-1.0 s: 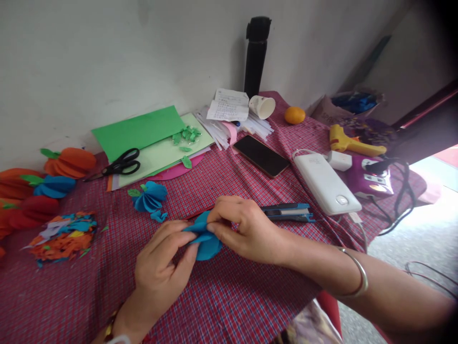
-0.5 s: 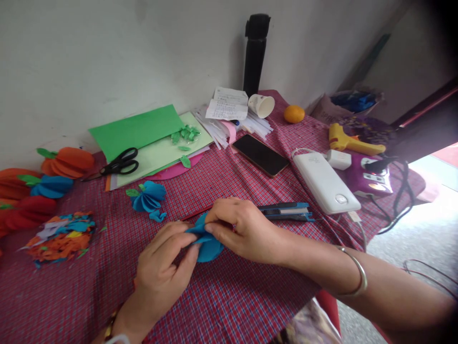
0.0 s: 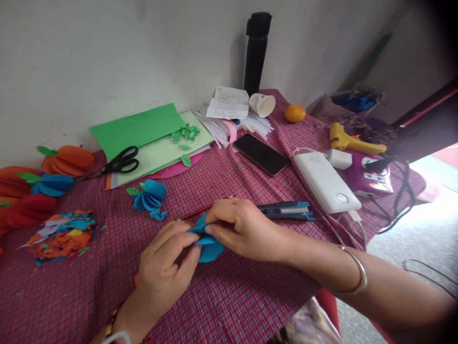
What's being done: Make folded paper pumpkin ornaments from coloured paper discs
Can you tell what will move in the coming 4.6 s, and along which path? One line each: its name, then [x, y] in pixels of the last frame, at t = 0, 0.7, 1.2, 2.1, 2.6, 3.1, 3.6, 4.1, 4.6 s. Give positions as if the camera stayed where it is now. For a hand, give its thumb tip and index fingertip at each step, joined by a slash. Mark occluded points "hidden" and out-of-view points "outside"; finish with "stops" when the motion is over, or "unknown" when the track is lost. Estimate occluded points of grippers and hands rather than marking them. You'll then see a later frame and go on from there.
blue paper pumpkin with green stem: [206, 240] [208, 239] [209, 241] [212, 247] [215, 251] stops
left hand: [195, 241]/[200, 243] [195, 243]/[201, 243] [196, 243]/[203, 246] [202, 245]/[209, 253] [205, 247]/[209, 254] stops
right hand: [206, 228]/[208, 235] [206, 228]/[208, 234] [206, 228]/[209, 235] [206, 232]/[208, 242] [206, 235]/[206, 246] stops

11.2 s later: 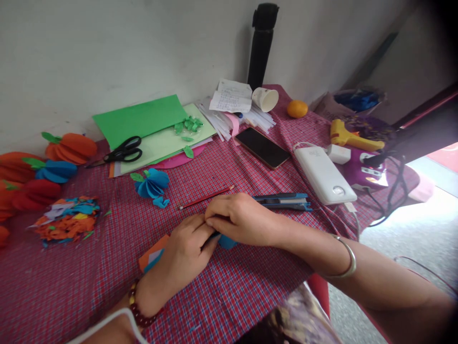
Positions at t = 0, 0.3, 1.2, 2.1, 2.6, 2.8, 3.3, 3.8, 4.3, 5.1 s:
blue paper pumpkin with green stem: [223, 238] [223, 239] [208, 217] [186, 213] [156, 276] [139, 314] [127, 289] [148, 250] [162, 224] [162, 216]
left hand: [215, 233]/[219, 231] [215, 232]/[220, 230] [196, 218]/[203, 220] [180, 211]/[178, 218] unknown
right hand: [209, 220]/[211, 229] [209, 220]/[211, 229] [218, 197]/[212, 200] unknown

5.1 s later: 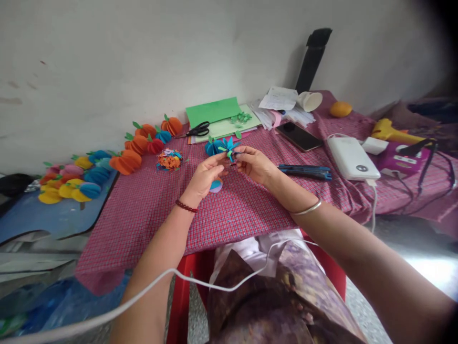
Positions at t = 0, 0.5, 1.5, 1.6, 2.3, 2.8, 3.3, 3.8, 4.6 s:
blue paper pumpkin with green stem: [228, 150] [231, 152] [219, 155] [221, 155] [223, 155] [217, 153] [226, 155] stops
left hand: [225, 168]/[229, 155] [201, 151]/[205, 154] [216, 163]/[217, 165] [218, 163]/[218, 165] [218, 164]/[211, 174] [212, 160]/[206, 172] [227, 167]/[219, 177] [203, 156]/[209, 162] [223, 165]/[219, 170]
right hand: [235, 156]/[237, 152] [237, 152]/[240, 156] [230, 162]/[227, 162] [231, 160]/[230, 163] [233, 159]/[234, 163] [229, 157]/[231, 162] [235, 159]/[233, 166] [237, 156]/[236, 162] [234, 158]/[232, 165]

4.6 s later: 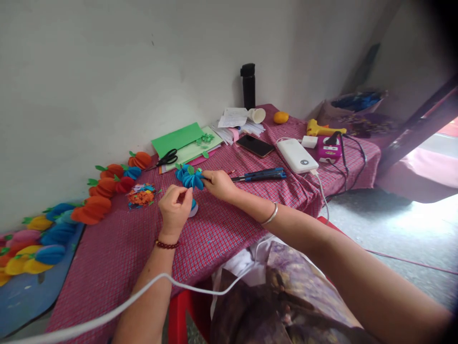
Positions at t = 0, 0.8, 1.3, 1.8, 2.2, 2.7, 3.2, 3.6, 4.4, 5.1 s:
blue paper pumpkin with green stem: [194, 179] [190, 182] [189, 181] [183, 187] [184, 188] [189, 192] [185, 191] [178, 192] [191, 186] [192, 186]
left hand: [191, 191]/[189, 196] [188, 189]/[189, 195] [186, 190]/[187, 190] [180, 189]/[177, 186] [182, 189]/[179, 186] [186, 192]/[183, 188] [181, 190]/[178, 186] [168, 196]/[169, 188] [166, 185]/[167, 183] [187, 191]/[186, 188]
right hand: [202, 180]/[202, 187] [197, 187]/[200, 189] [198, 188]/[203, 190] [201, 185]/[196, 187] [197, 191]/[194, 190] [195, 190]/[196, 192] [192, 192]/[199, 195] [196, 184]/[196, 188] [198, 187]/[200, 191] [198, 189]/[202, 191]

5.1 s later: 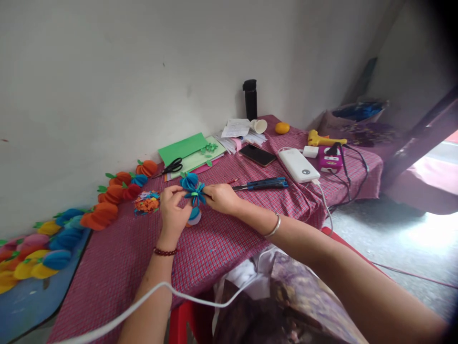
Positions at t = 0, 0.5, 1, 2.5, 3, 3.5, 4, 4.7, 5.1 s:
blue paper pumpkin with green stem: [196, 194] [188, 191] [192, 193] [189, 191] [194, 193] [196, 193] [189, 186] [191, 188] [193, 192]
left hand: [192, 198]/[190, 196] [185, 197]/[187, 196] [187, 198]/[189, 197] [184, 198]/[188, 196] [189, 198]/[190, 200] [190, 201]/[193, 202] [179, 198]/[185, 196] [184, 199]/[190, 196] [189, 199]/[192, 199]
right hand: [202, 197]/[206, 199] [202, 189]/[206, 196] [205, 187]/[201, 184] [203, 192]/[200, 183] [204, 196]/[202, 196] [205, 196]/[203, 197] [207, 184]/[200, 179] [205, 184]/[197, 180] [205, 190]/[199, 188]

